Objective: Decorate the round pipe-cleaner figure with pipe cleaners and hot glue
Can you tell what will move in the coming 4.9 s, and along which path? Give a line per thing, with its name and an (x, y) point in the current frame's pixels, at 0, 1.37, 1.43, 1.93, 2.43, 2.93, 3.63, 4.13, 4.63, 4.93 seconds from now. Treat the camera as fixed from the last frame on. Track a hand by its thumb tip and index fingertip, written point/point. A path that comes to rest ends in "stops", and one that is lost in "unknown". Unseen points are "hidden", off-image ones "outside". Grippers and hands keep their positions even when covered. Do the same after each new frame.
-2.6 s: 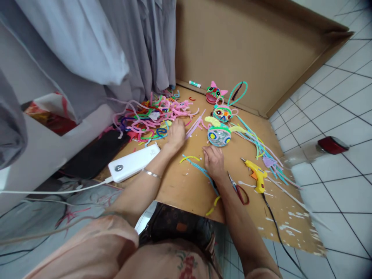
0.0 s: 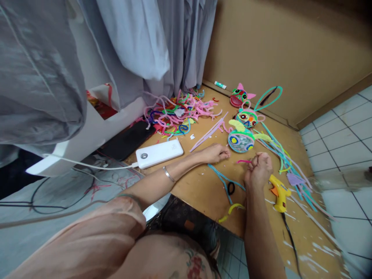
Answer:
short hot-pink pipe cleaner: (245, 162) (227, 151) (226, 150) (220, 150) (235, 148) (236, 148) (231, 152) (236, 155) (240, 157) (230, 152)
left hand: (228, 158)/(230, 161) (222, 137)/(215, 144) (222, 137)/(216, 144) (191, 136)/(191, 133) (201, 135)/(200, 135) (208, 138)/(208, 137) (224, 149)/(224, 150) (229, 155)/(223, 158) (233, 155)/(228, 158) (226, 147)/(228, 147)
right hand: (264, 151)/(255, 155) (235, 154)/(228, 158) (232, 154)/(226, 156) (226, 155)/(224, 159) (244, 151)/(240, 154) (245, 151)/(241, 154) (241, 152)/(238, 151) (263, 153)/(257, 153) (240, 154)/(235, 156) (232, 155)/(228, 158)

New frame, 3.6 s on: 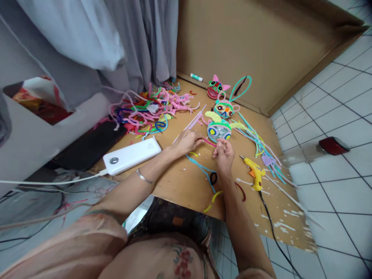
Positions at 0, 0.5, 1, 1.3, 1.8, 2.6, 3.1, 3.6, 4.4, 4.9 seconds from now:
short hot-pink pipe cleaner: (210, 143) (216, 145) (219, 147) (210, 143) (210, 142) (210, 142) (213, 140) (211, 143) stops
left hand: (204, 141)/(204, 142) (208, 146)/(204, 150) (212, 146)/(208, 149) (205, 139)/(208, 139) (204, 140)/(206, 140) (205, 143)/(202, 149) (207, 136)/(206, 141) (206, 141)/(207, 144) (206, 142)/(206, 145) (207, 142)/(203, 147)
right hand: (219, 142)/(217, 141) (239, 140)/(234, 141) (219, 143)/(215, 146) (211, 146)/(209, 149) (212, 146)/(209, 150) (213, 146)/(210, 149) (218, 144)/(213, 143) (214, 146)/(211, 150) (211, 148)/(207, 151) (215, 146)/(212, 150)

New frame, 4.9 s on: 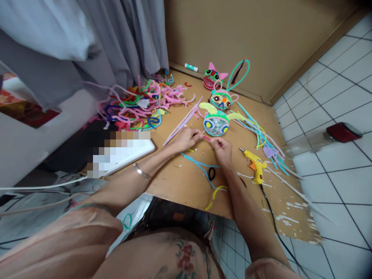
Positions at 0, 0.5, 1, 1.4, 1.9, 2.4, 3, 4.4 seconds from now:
short hot-pink pipe cleaner: (207, 138) (207, 138) (209, 140) (208, 141) (210, 140) (210, 139) (212, 141) (216, 155)
red-handled scissors: (242, 181) (242, 181) (242, 181) (242, 181) (242, 181) (242, 181) (243, 174) (241, 171)
left hand: (202, 136)/(199, 141) (207, 135)/(200, 139) (212, 147)/(207, 148) (208, 148)/(203, 150) (208, 143)/(205, 146) (208, 145)/(203, 148) (212, 149)/(206, 150) (211, 157)/(210, 161)
right hand: (212, 140)/(209, 144) (206, 144)/(209, 148) (211, 140)/(211, 143) (210, 140)/(211, 143) (213, 139)/(216, 139) (246, 171)/(244, 171) (235, 180)/(242, 165) (234, 175)/(238, 170)

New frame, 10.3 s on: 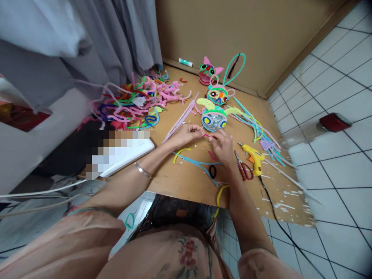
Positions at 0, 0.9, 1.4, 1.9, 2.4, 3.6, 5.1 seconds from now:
left hand: (206, 133)/(203, 136) (211, 142)/(203, 144) (209, 136)/(206, 138) (208, 139)/(205, 141) (204, 138)/(204, 139) (206, 135)/(206, 135) (209, 135)/(205, 138)

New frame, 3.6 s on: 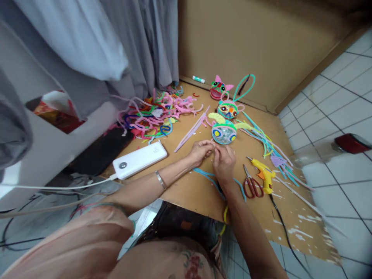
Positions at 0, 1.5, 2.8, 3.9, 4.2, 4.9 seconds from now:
yellow hot glue gun: (265, 173) (265, 173) (264, 170) (252, 157) (251, 156) (249, 155)
right hand: (216, 149)/(212, 147) (216, 147)/(213, 146) (259, 170)/(268, 174) (246, 168)/(258, 161) (245, 166)/(256, 159) (245, 166)/(255, 158)

